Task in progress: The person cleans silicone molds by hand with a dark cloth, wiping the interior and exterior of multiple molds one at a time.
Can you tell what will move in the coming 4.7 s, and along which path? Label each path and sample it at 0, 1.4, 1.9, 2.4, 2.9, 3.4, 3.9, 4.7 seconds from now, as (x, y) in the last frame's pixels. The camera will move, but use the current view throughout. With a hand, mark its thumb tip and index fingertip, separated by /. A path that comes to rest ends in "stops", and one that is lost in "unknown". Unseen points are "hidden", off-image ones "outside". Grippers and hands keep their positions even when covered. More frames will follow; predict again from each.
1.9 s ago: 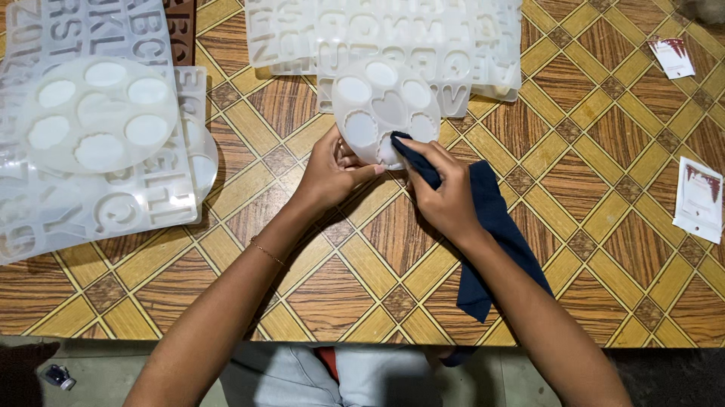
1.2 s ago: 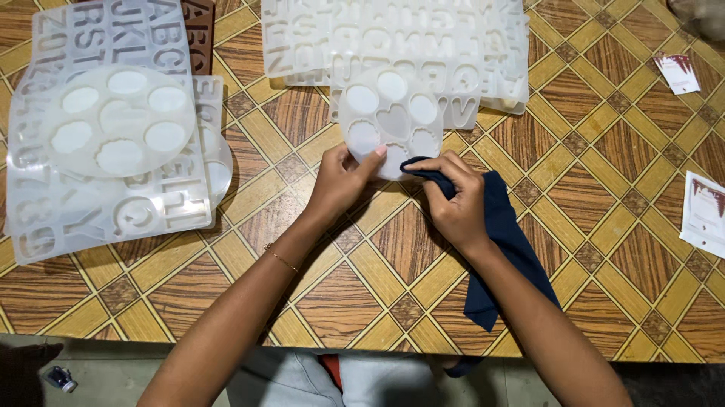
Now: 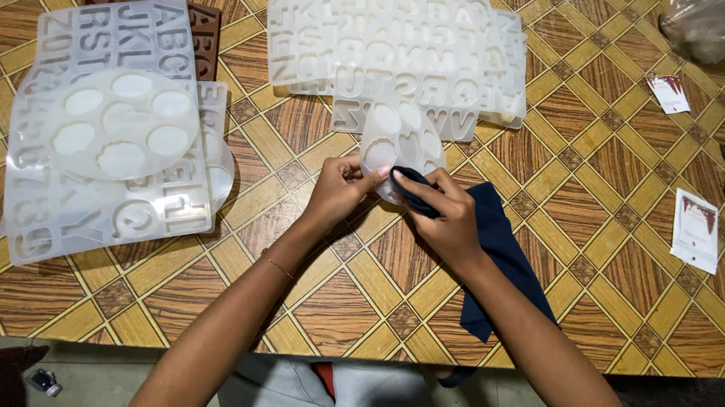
round translucent silicone mold with heart center: (401, 149) (392, 214) (392, 214) (402, 192) (399, 186) (397, 188) (398, 188) (401, 193)
dark navy cloth: (494, 251) hidden (513, 298) (479, 249) (462, 252) (454, 262) (448, 275) (470, 304)
left hand: (388, 171)/(389, 162) (332, 296)/(327, 312) (380, 278)/(380, 254) (375, 192)/(371, 166) (374, 190)/(373, 161) stops
right hand: (402, 194)/(397, 175) outside (503, 274)/(538, 227) (468, 213)/(453, 168) (413, 237)/(391, 206) (396, 231)/(377, 209) (414, 239)/(388, 216) (444, 282)/(427, 264)

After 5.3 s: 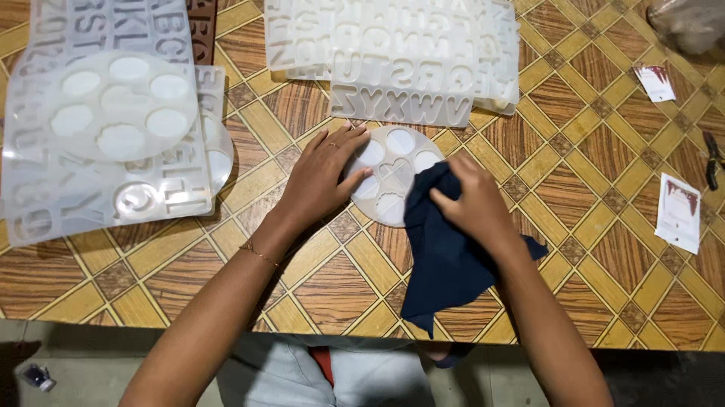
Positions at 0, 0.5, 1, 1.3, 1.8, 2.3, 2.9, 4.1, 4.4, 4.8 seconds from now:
round translucent silicone mold with heart center: (395, 176) (396, 178) (391, 175) (379, 154) (376, 147) (376, 150) (380, 162) (390, 174) stops
dark navy cloth: (451, 249) (455, 262) (457, 206) (444, 208) (448, 215) (476, 268) (448, 220) (421, 240) (425, 247) (430, 241)
left hand: (370, 173)/(369, 137) (370, 174)/(368, 138) (368, 177)/(348, 158) (351, 144)/(344, 137) (367, 155)/(355, 139) (369, 155)/(359, 138) (376, 166)/(365, 150) (384, 168)/(379, 178) (382, 169)/(379, 176) (378, 167)/(380, 172)
right hand: (431, 197)/(435, 171) (442, 211)/(429, 207) (523, 153)/(499, 141) (469, 173)/(506, 113) (476, 179)/(463, 163) (455, 240)/(449, 231) (478, 164)/(490, 150) (406, 178)/(400, 161) (396, 191)/(387, 182) (422, 177)/(397, 171)

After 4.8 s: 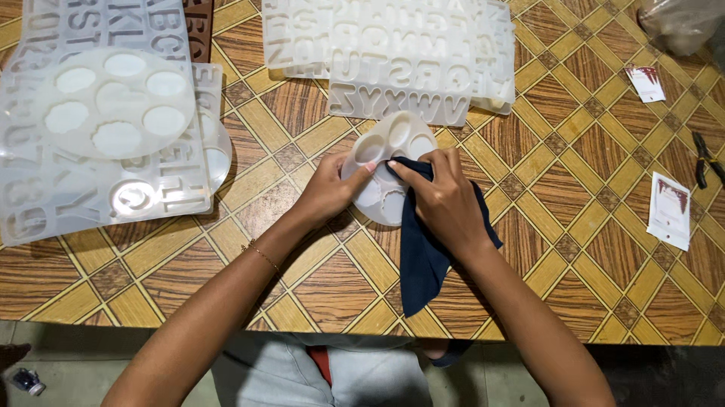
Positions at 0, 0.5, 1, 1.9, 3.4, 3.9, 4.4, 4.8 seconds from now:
round translucent silicone mold with heart center: (392, 170) (386, 173) (389, 170) (392, 178) (389, 204) (387, 205) (389, 206) (393, 209)
dark navy cloth: (431, 237) (423, 248) (420, 250) (435, 256) (430, 251) (442, 255) (445, 250) (457, 247)
left hand: (378, 165)/(380, 169) (370, 166)/(382, 154) (370, 159)/(380, 159) (372, 162)/(380, 166) (375, 172)/(389, 149) (371, 168)/(386, 151) (369, 156)/(397, 171) (377, 164)/(407, 180)
right hand: (422, 174)/(396, 168) (414, 189)/(402, 177) (399, 180)/(393, 170) (403, 198)/(394, 195) (410, 172)/(404, 153) (412, 184)/(408, 183) (400, 183)/(390, 169) (384, 192)/(381, 176)

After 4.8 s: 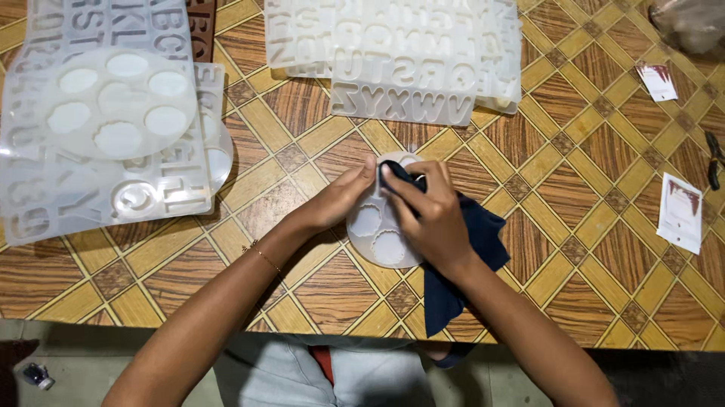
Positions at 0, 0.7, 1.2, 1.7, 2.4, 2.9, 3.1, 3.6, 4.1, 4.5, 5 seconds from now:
round translucent silicone mold with heart center: (395, 210) (397, 212) (392, 193) (375, 180) (375, 181) (374, 181) (381, 178) (394, 188) (391, 196) (392, 192) (385, 174)
dark navy cloth: (460, 249) (469, 243) (456, 246) (472, 260) (460, 253) (467, 276) (460, 270) (453, 275) (442, 283) (445, 284) (457, 252)
left hand: (379, 164)/(410, 181) (373, 159)/(397, 192) (360, 135)/(388, 170) (336, 119)/(368, 151) (343, 129)/(363, 158) (341, 124)/(369, 150) (347, 126)/(375, 149) (347, 141)/(380, 151) (350, 142)/(381, 147) (345, 142)/(374, 148) (374, 161)/(377, 152)
right hand: (386, 192)/(383, 176) (378, 203)/(370, 186) (413, 182)/(405, 163) (429, 190)/(415, 182) (427, 172)/(422, 179) (403, 216)/(402, 216) (412, 193)/(411, 197) (384, 212)/(371, 208) (372, 211)/(361, 201) (372, 231)/(357, 226) (399, 183)/(395, 166)

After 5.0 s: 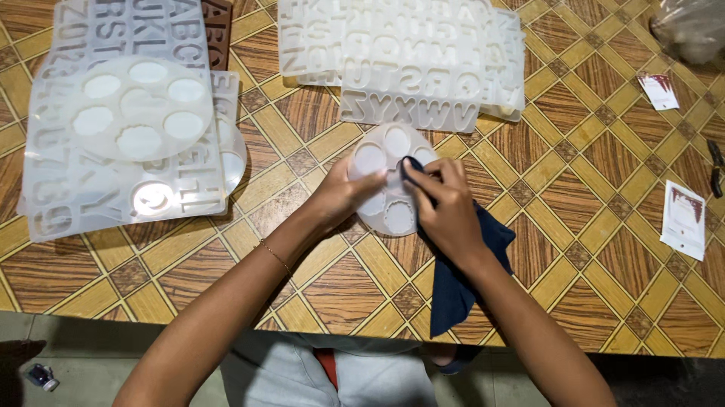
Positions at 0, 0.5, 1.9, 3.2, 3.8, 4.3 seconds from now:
dark navy cloth: (464, 256) (473, 261) (451, 252) (440, 270) (471, 290) (478, 261)
left hand: (384, 166)/(386, 158) (383, 173)/(380, 143) (375, 162)/(385, 157) (377, 153)/(390, 161) (375, 153)/(384, 154) (370, 148)/(382, 155)
right hand: (407, 188)/(404, 171) (396, 201)/(388, 196) (434, 171)/(432, 155) (385, 229)/(362, 238) (410, 313)/(410, 322) (413, 212)/(404, 209)

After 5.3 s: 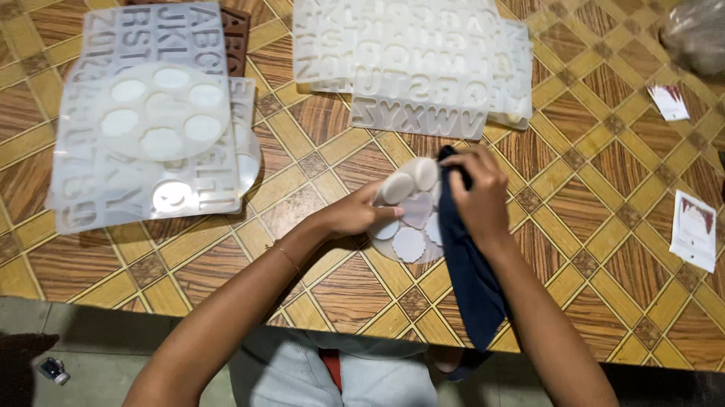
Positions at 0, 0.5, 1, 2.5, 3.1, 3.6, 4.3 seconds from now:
round translucent silicone mold with heart center: (413, 210) (152, 18) (128, 103) stops
dark navy cloth: (470, 254) (469, 239) (470, 248) (464, 228) (473, 230) (470, 251) (480, 159)
small square translucent alphabet mold: (421, 93) (421, 93) (421, 93) (378, 203) (381, 212) (383, 218) (384, 211)
left hand: (401, 215)/(412, 200) (172, 58)/(145, 27) (205, 129)/(176, 88) (316, 253)/(297, 245) (355, 196)/(333, 187) (398, 165)/(413, 133) (397, 168)/(409, 140)
right hand: (454, 171)/(443, 169) (469, 165)/(461, 159) (463, 170)/(456, 164) (493, 154)/(490, 145) (485, 145)/(482, 130) (407, 197)/(405, 185) (427, 160)/(436, 170)

